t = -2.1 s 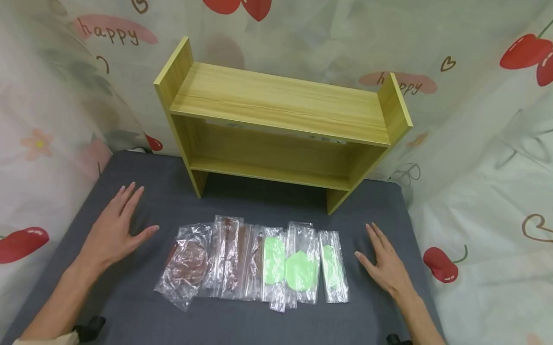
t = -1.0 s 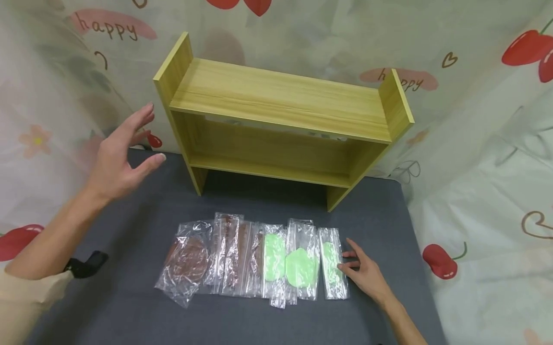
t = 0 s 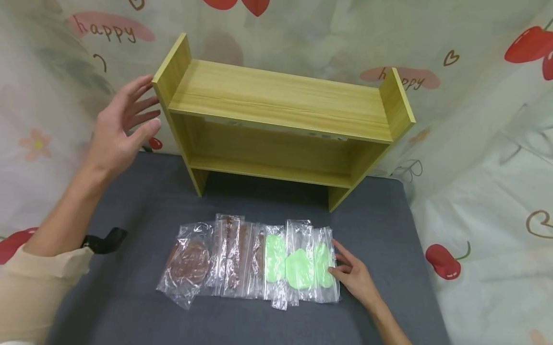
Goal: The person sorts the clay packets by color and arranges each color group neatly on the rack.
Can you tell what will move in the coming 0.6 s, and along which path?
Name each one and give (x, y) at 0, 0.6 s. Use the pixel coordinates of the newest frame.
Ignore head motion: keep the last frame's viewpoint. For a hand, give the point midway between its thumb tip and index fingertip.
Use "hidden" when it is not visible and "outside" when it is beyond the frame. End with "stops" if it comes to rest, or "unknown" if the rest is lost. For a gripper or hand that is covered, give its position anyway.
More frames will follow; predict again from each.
left hand: (159, 101) (168, 90)

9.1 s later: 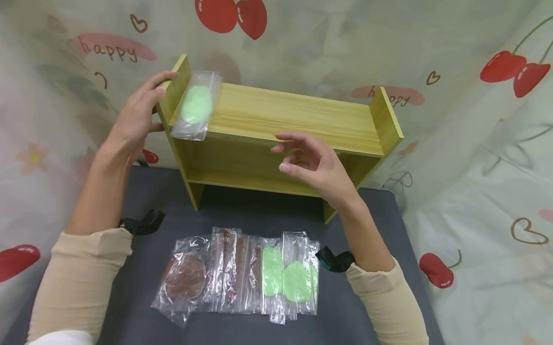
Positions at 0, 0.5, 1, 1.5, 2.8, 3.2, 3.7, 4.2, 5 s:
right hand: (279, 154) (302, 182) (314, 210) (322, 235) (315, 267) (311, 272) (306, 275) (303, 275) (299, 273)

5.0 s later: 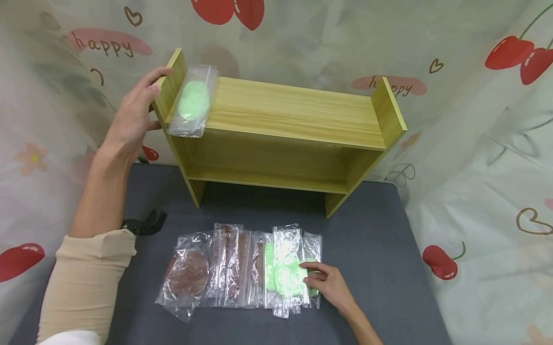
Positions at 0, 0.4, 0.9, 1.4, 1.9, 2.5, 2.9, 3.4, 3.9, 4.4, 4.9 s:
hexagonal green clay packet: (289, 269) (291, 266) (289, 253) (286, 245) (281, 236) (271, 214) (265, 202) (263, 187) (258, 161) (254, 131) (250, 109)
right hand: (301, 268) (302, 263) (301, 254) (299, 247) (296, 239) (290, 221) (285, 211) (287, 195) (283, 169) (275, 140) (268, 117)

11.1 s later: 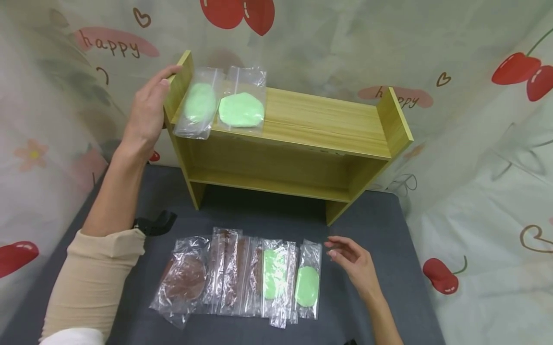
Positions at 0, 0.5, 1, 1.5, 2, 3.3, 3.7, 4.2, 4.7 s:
oblong green clay packet: (308, 283) (308, 283) (308, 283) (308, 283) (308, 283) (306, 282) (306, 282) (307, 281) (315, 269)
right hand: (328, 243) (328, 253) (326, 262) (322, 269) (317, 272) (304, 276) (304, 277) (305, 274) (312, 266)

